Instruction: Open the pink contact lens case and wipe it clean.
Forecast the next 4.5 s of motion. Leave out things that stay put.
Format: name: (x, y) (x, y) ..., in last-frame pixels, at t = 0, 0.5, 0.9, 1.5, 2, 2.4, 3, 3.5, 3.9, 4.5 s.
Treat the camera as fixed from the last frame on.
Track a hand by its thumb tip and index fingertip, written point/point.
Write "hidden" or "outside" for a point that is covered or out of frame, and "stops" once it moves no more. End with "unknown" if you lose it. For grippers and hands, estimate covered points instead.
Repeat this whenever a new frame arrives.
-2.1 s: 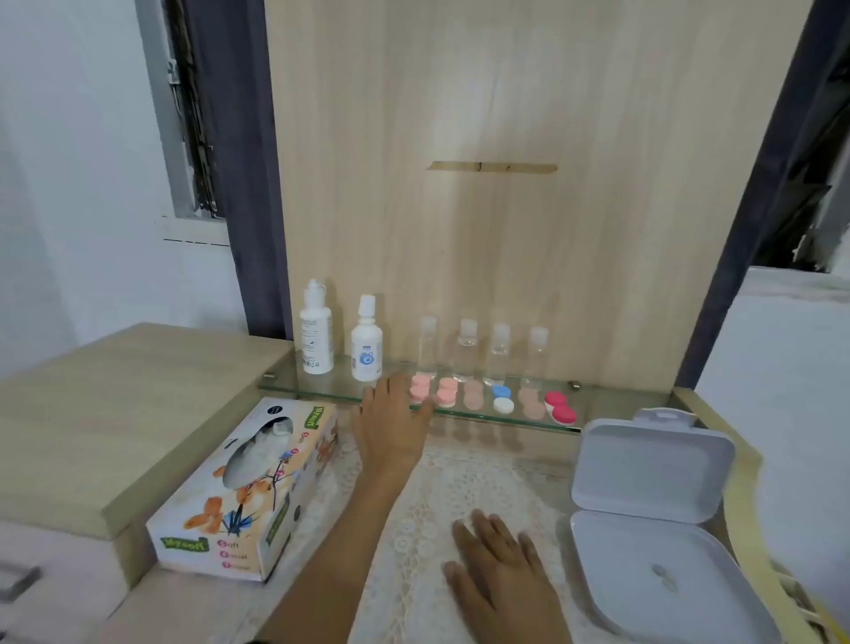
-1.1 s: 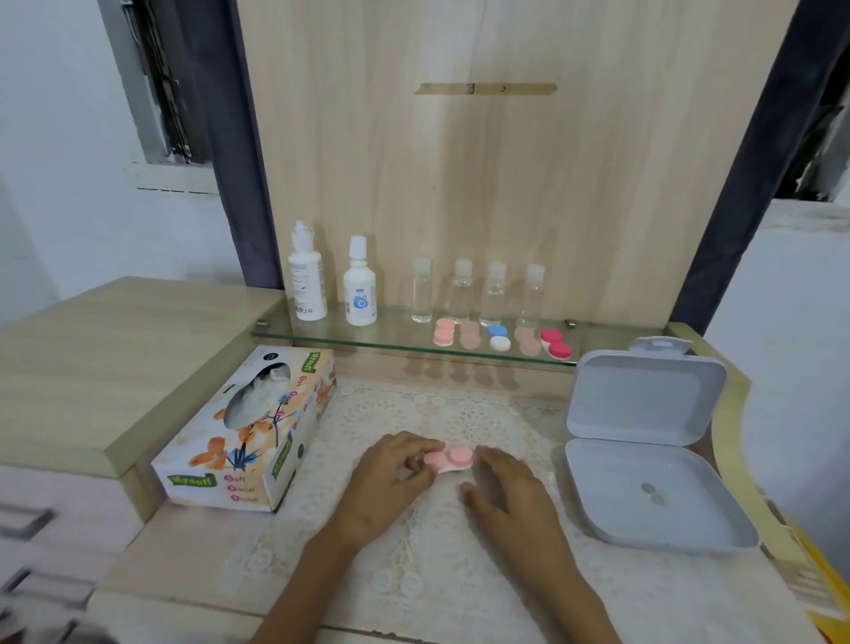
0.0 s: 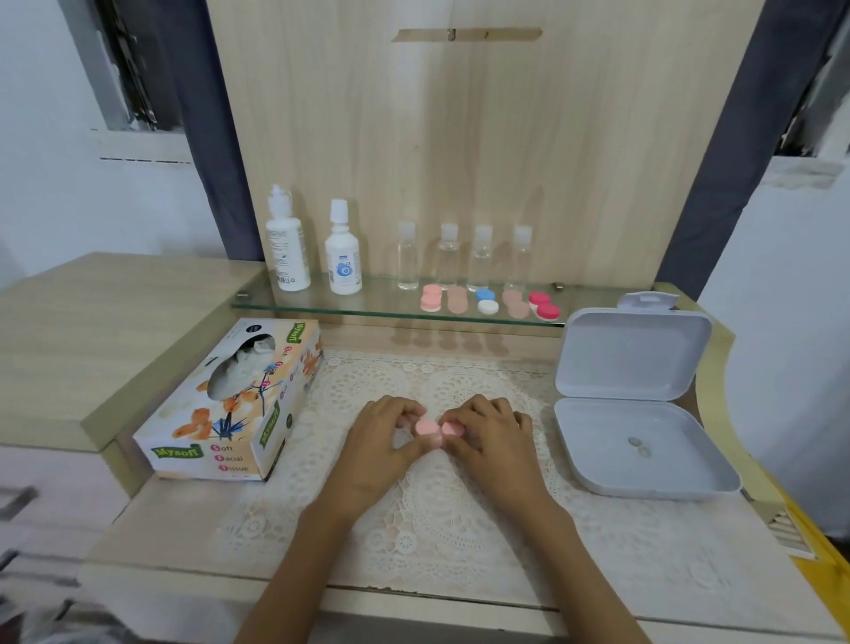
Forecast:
pink lens case cap: (426, 426) (427, 427) (427, 422) (405, 401) (400, 414) stops
pink lens case cap: (452, 429) (452, 429) (452, 429) (452, 429) (452, 428) (452, 428) (452, 427) (452, 427) (470, 415) hidden
left hand: (446, 436)/(430, 408) (425, 434)/(435, 397) (434, 425)/(440, 398) (431, 434)/(430, 412) stops
right hand: (438, 426)/(435, 414) (438, 426)/(435, 413) (436, 425)/(436, 412) (436, 427)/(435, 410) (436, 431)/(452, 421) (447, 431)/(443, 416) (442, 429)/(453, 383) (445, 426)/(450, 389) (472, 416)/(464, 389) (441, 433)/(444, 415)

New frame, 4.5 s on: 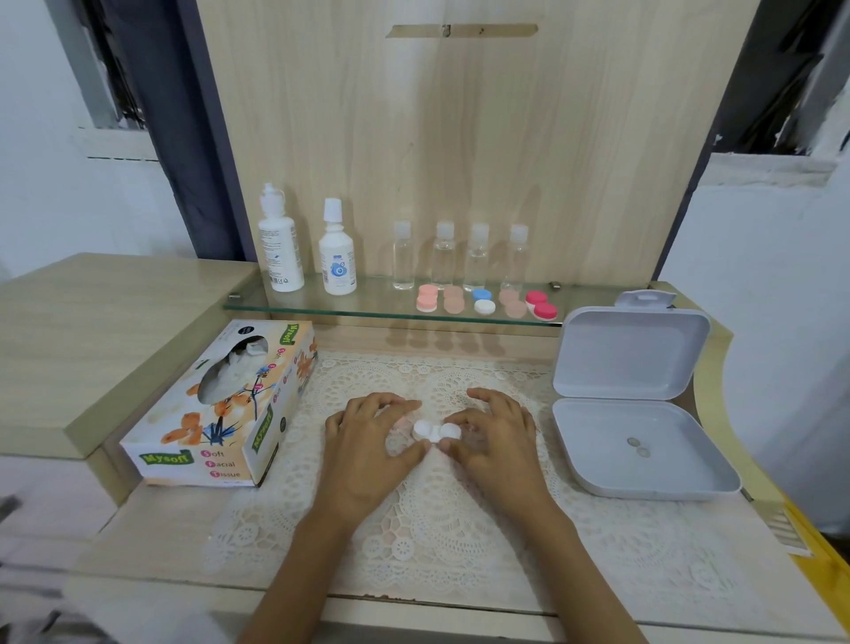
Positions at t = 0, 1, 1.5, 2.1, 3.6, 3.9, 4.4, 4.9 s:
white contact lens case base: (437, 432) (533, 403) (608, 424) (600, 419) (443, 459) stops
left hand: (430, 439)/(425, 399) (421, 440)/(394, 384) (423, 441)/(398, 386) (424, 439)/(398, 385) (252, 350)/(268, 342) (259, 341)/(258, 337) (260, 328)/(256, 328) (218, 244)/(223, 241)
right hand: (438, 436)/(442, 417) (535, 414)/(543, 400) (625, 447)/(618, 415) (624, 434)/(615, 414) (453, 466)/(451, 452) stops

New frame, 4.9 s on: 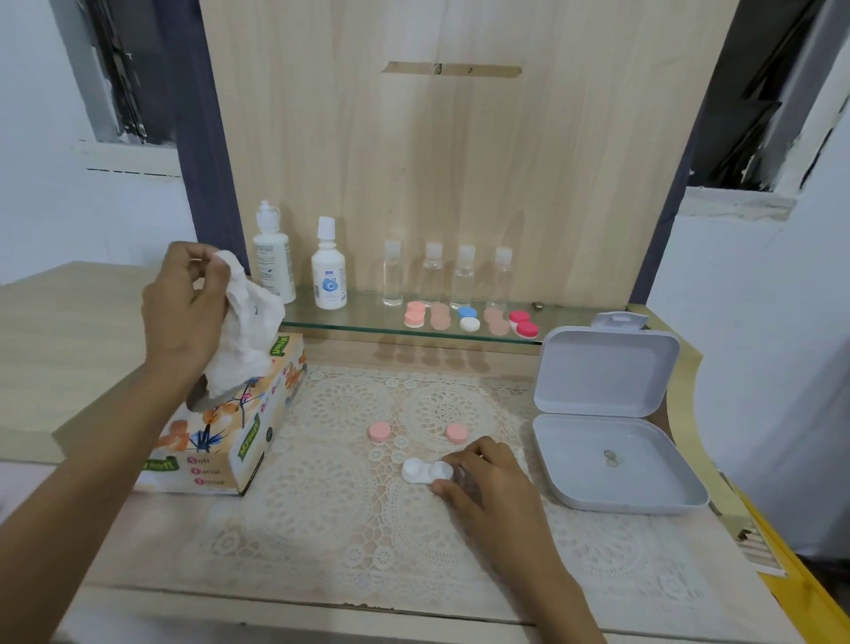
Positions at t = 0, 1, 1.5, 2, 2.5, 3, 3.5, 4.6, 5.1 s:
white tissue: (243, 325) (395, 487) (411, 468) (411, 476) (408, 474) (407, 474) (404, 468) (363, 514) (382, 495)
left hand: (216, 257)/(220, 255) (417, 465)/(423, 457) (420, 475)/(417, 476) (420, 475)/(424, 467) (423, 471)/(416, 462) (428, 475)/(426, 444) (422, 483)/(397, 474) (385, 456)/(399, 458) (412, 479)/(418, 471)

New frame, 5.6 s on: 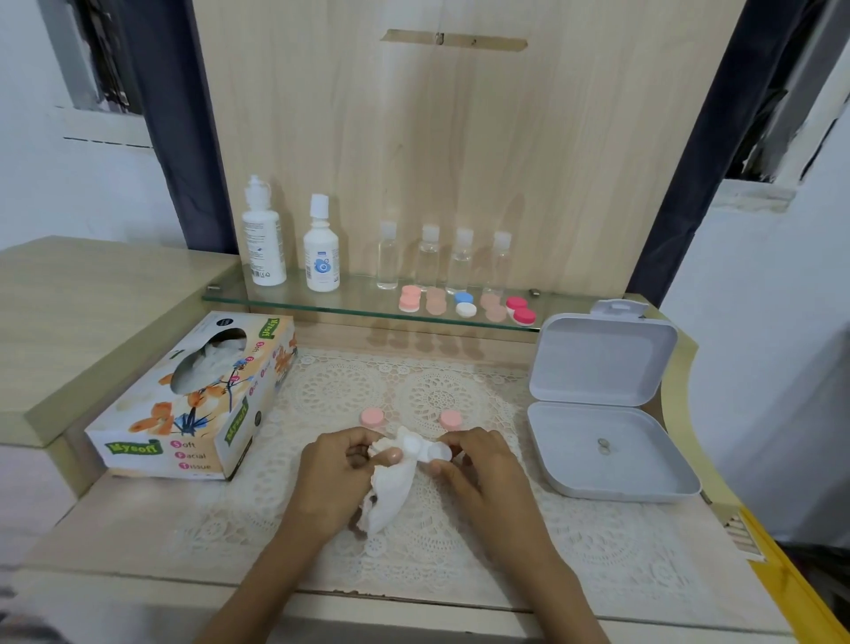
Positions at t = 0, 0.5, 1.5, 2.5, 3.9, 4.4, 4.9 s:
white contact lens case base: (430, 453) (429, 459) (411, 459) (410, 458) (416, 458) (410, 458) (421, 454)
white tissue: (392, 478) (396, 482) (439, 479) (433, 483) (438, 494) (427, 503) (439, 512)
left hand: (399, 456)/(395, 450) (389, 436)/(399, 429) (417, 467)/(420, 444) (416, 466)/(420, 443) (416, 465)/(419, 443) (411, 457)/(417, 437) (419, 458)/(431, 433)
right hand: (429, 456)/(429, 445) (430, 461)/(428, 442) (455, 457)/(440, 448) (429, 459)/(434, 460) (429, 461)/(448, 480) (427, 474)/(438, 486) (442, 447)/(448, 476)

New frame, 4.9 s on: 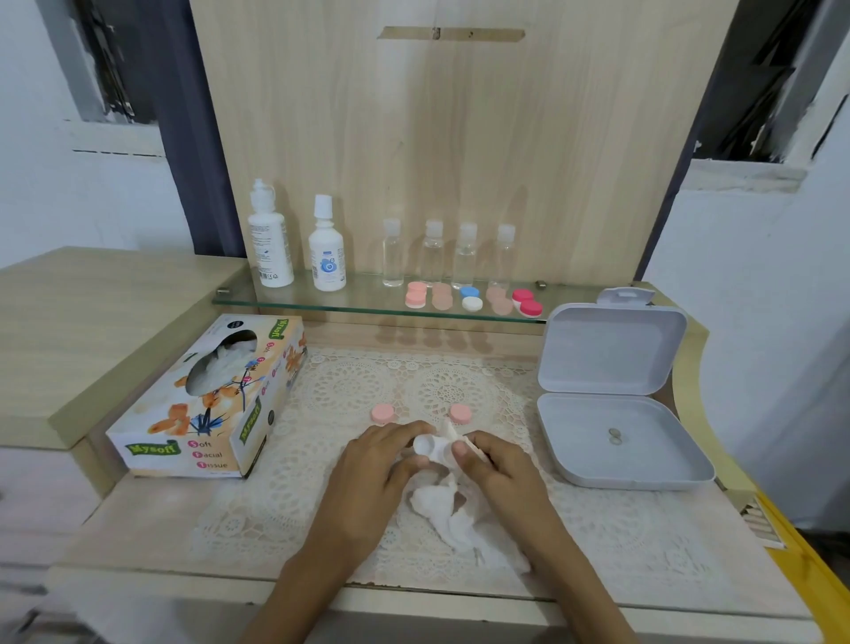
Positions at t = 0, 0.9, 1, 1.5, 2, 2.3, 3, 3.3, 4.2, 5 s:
white tissue: (452, 505) (473, 498) (472, 498) (468, 496) (449, 520) (428, 490) outside outside outside outside
left hand: (429, 451)/(441, 427) (420, 463)/(426, 442) (419, 464)/(423, 441) (422, 447)/(430, 416) (447, 472)/(444, 445) (418, 448)/(415, 431) outside outside outside outside
right hand: (452, 440)/(459, 469) (475, 421)/(502, 466) (486, 415)/(502, 464) (483, 431)/(488, 428) (441, 460)/(446, 456) (425, 479)/(421, 443) (33, 544)/(4, 525) outside outside outside

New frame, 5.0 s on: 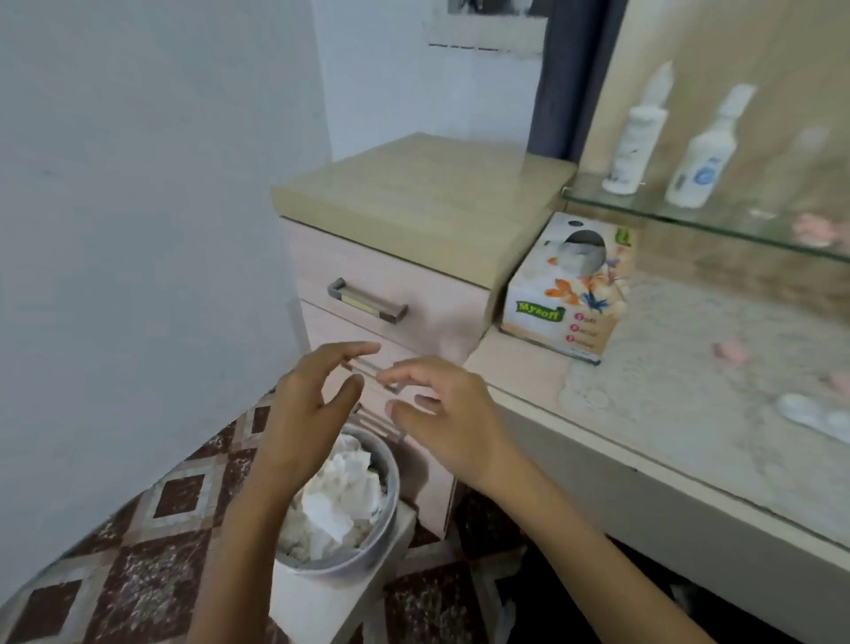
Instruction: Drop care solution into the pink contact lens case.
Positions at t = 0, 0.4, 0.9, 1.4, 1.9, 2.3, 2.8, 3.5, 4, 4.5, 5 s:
white solution bottle with blue logo: (701, 166) (701, 166) (701, 166) (701, 166) (701, 166) (701, 166) (722, 170) (849, 334) (842, 345) stops
white bottle cap: (736, 101) (736, 101) (736, 101) (736, 101) (736, 101) (736, 101) (743, 106) outside outside outside (845, 258)
left hand: (361, 376)/(381, 345) (655, 338)/(688, 311) (825, 407)/(831, 372) (840, 418)/(833, 389) (753, 390)/(709, 370) (740, 396)/(699, 377) (747, 384)/(697, 377) (781, 394)/(728, 364) outside/(849, 281) outside (843, 256)/outside
right hand: (391, 401)/(373, 377) (712, 323)/(701, 305) outside outside outside (719, 156)/(751, 133) (698, 170)/(717, 153) (817, 336)/(836, 310) (813, 350)/(835, 323) (809, 347)/(834, 316) (805, 350)/(832, 318)

